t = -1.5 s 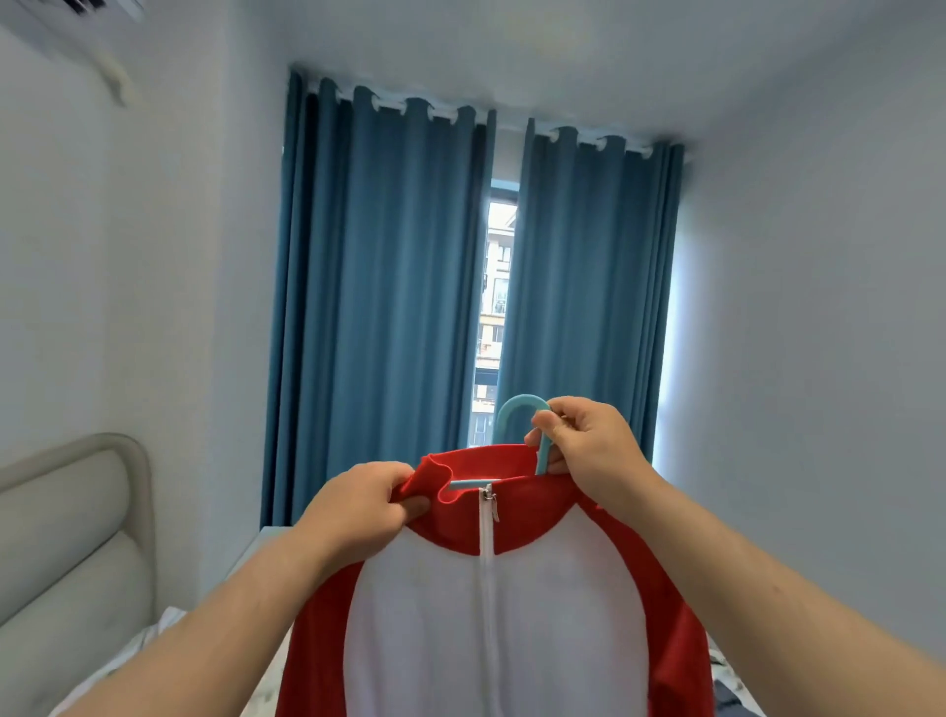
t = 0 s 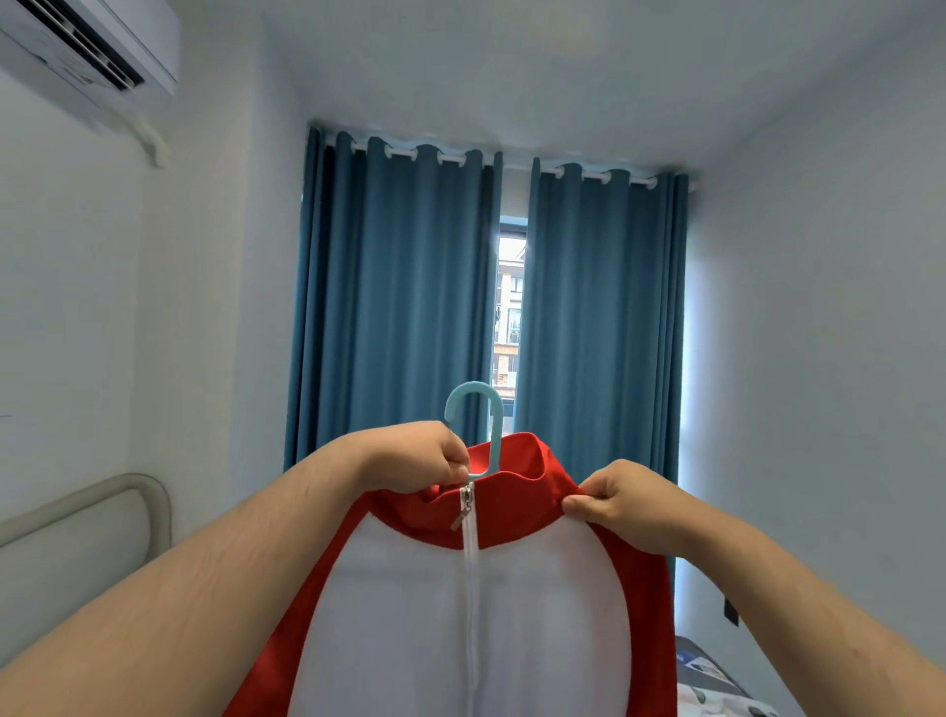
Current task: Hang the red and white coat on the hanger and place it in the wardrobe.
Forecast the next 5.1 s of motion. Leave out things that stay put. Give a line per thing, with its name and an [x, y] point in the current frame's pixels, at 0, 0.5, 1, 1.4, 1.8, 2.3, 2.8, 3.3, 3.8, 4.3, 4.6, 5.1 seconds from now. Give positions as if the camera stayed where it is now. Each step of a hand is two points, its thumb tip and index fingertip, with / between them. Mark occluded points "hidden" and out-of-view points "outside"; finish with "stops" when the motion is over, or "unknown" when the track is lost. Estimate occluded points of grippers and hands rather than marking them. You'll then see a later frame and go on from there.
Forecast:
red and white coat: [470, 606] [494, 612] [487, 595] [456, 621] [351, 668] outside outside outside hidden hidden hidden hidden
light blue plastic hanger: [491, 436] [511, 447] [507, 434] [474, 450] [387, 473] [348, 493] [349, 486] [209, 587] hidden hidden hidden hidden
left hand: [463, 468]/[445, 485] [481, 470]/[468, 486] [410, 459]/[407, 463] [396, 524]/[375, 519] [302, 508]/[247, 534] [273, 530]/[194, 557] [273, 536]/[185, 580] outside unknown
right hand: [557, 498]/[579, 525] [573, 516]/[591, 534] [563, 477]/[571, 506] [536, 481]/[545, 512] [431, 523]/[458, 546] [395, 527]/[428, 563] [401, 526]/[425, 549] [292, 616]/[315, 639] outside unknown

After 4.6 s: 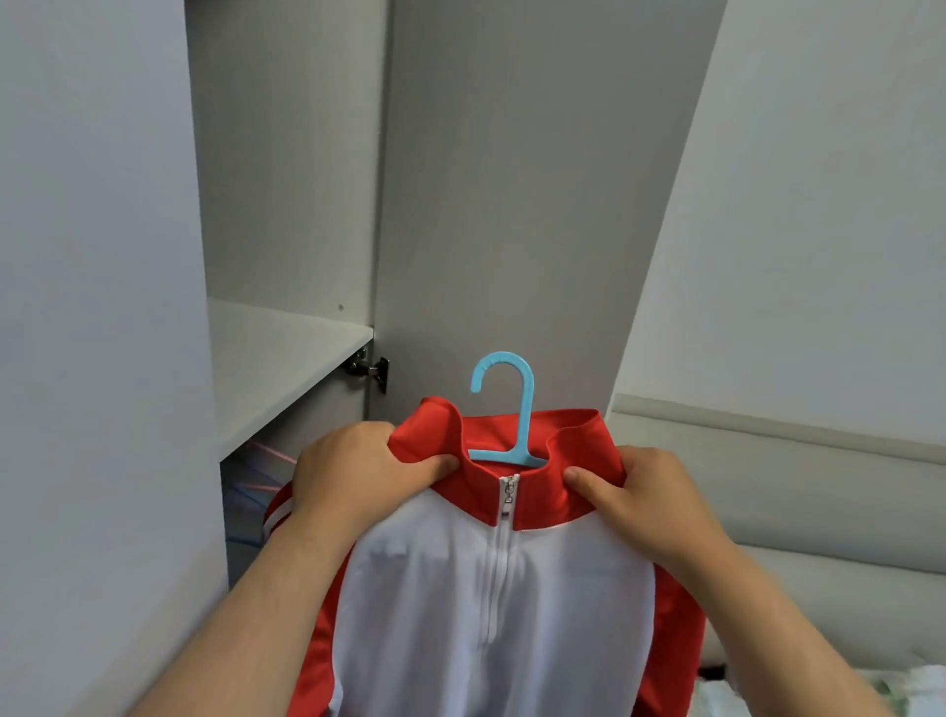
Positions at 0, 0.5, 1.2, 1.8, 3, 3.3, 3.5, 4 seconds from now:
red and white coat: [495, 591] [423, 553] [369, 524] [325, 555] [346, 600] [331, 576] [304, 562] [265, 507]
light blue plastic hanger: [523, 426] [445, 414] [371, 438] [338, 513] [357, 548] [335, 512] [306, 488] [276, 464]
left hand: [454, 452]/[395, 467] [382, 452]/[330, 465] [316, 491]/[275, 500] [318, 554]/[267, 556] [279, 546]/[263, 560] [264, 498]/[225, 489] [188, 489]/[132, 478] [146, 449]/[99, 422]
right hand: [569, 466]/[601, 500] [479, 456]/[510, 478] [406, 468]/[412, 477] [361, 539]/[365, 525] [378, 541]/[388, 552] [351, 509]/[359, 524] [333, 490]/[341, 505] [297, 484]/[307, 499]

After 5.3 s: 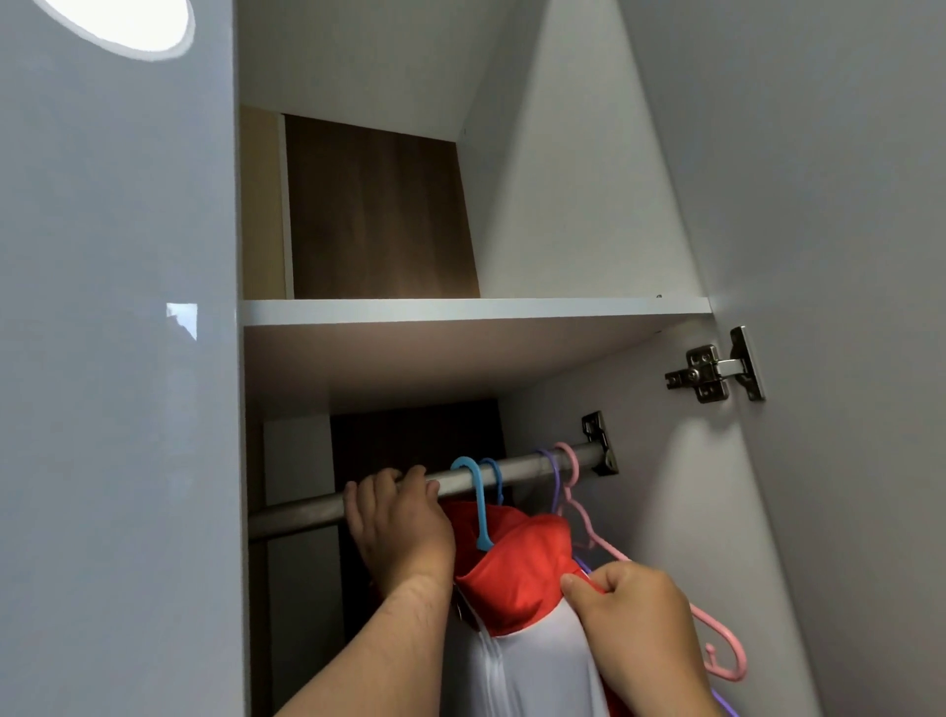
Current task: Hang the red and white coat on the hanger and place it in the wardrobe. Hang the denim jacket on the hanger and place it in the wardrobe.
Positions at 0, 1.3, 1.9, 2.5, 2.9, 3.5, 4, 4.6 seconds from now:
red and white coat: [525, 621] [549, 681] outside outside outside hidden hidden hidden
left hand: [428, 482]/[417, 474] [463, 525]/[454, 507] outside/[521, 672] outside unknown
right hand: [561, 577]/[583, 619] [583, 597]/[579, 599] outside outside unknown

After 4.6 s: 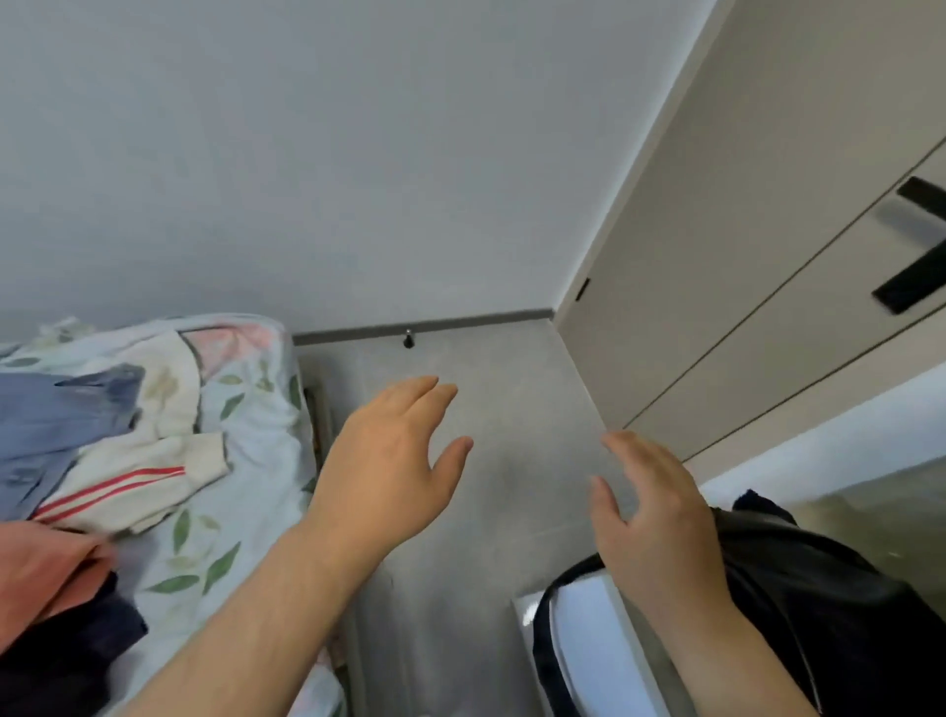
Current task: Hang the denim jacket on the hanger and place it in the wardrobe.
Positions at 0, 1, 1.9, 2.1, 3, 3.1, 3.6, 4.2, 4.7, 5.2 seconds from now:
denim jacket: [52, 429] [52, 429] [52, 429] [52, 429] [52, 429] [52, 429] [52, 429] [52, 429] outside outside
left hand: [460, 443]/[438, 405] outside outside outside outside outside outside outside outside outside
right hand: [599, 485]/[604, 441] [41, 111]/outside outside outside outside outside outside outside outside outside

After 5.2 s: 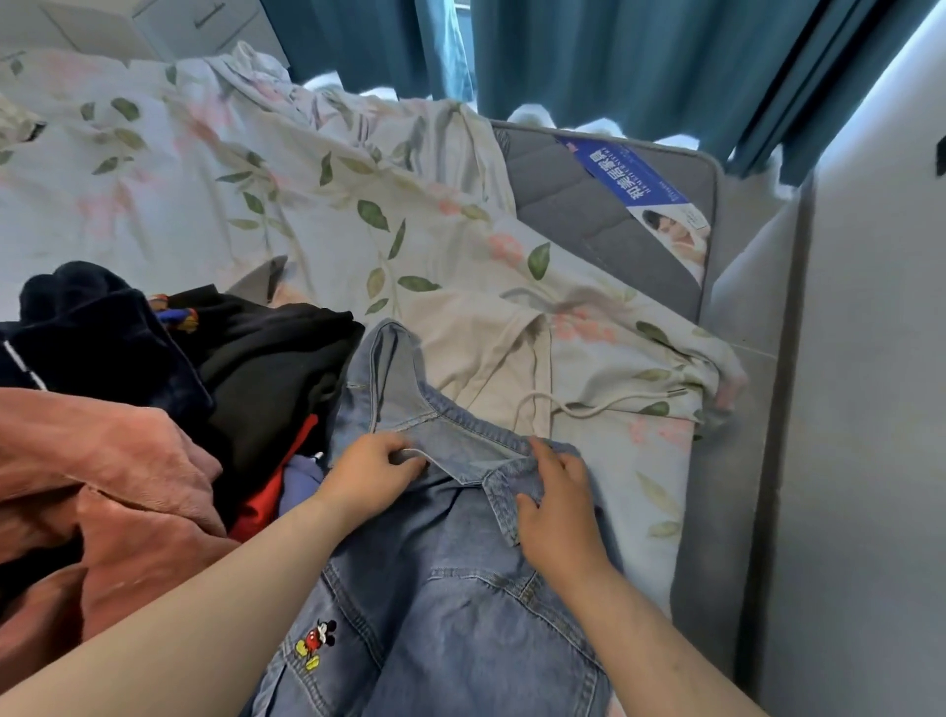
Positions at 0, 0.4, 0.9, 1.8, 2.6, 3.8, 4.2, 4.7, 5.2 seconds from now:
left hand: [421, 459]/[416, 466] [377, 419]/[355, 409] [331, 401]/[337, 410] unknown
right hand: [525, 492]/[531, 437] [509, 494]/[510, 477] [510, 506]/[480, 497] unknown

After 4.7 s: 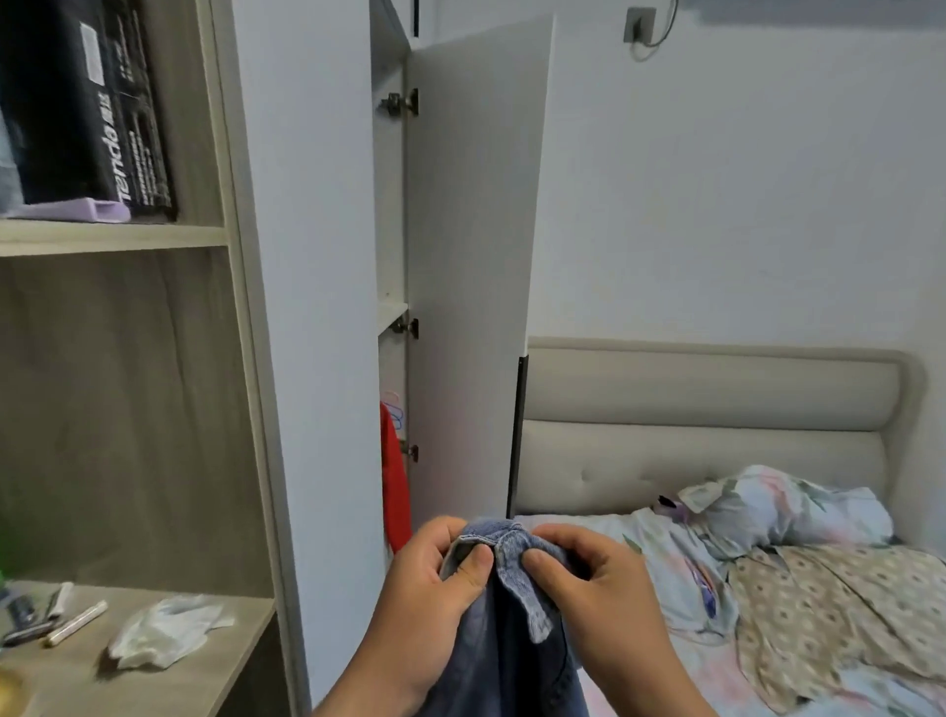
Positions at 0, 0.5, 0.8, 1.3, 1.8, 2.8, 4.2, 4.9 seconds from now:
denim jacket: [500, 636] [478, 509] [447, 456] [438, 433] [450, 424] [419, 440] [426, 428] [454, 415]
thin dark blue hanger: hidden [391, 415] [391, 415] [391, 415] [391, 415] [370, 413] [382, 396] [435, 379]
left hand: [485, 546]/[500, 539] [463, 446]/[470, 439] [435, 414]/[442, 407] [425, 388]/[430, 383] [435, 382]/[440, 381] [399, 420]/[402, 418] [415, 410]/[411, 417] [471, 408]/[463, 406]
right hand: [522, 557]/[514, 549] [497, 452]/[485, 440] [464, 418]/[455, 409] [449, 389]/[442, 383] [453, 382]/[451, 378] [393, 423]/[394, 421] [422, 415]/[420, 417] [464, 407]/[465, 414]

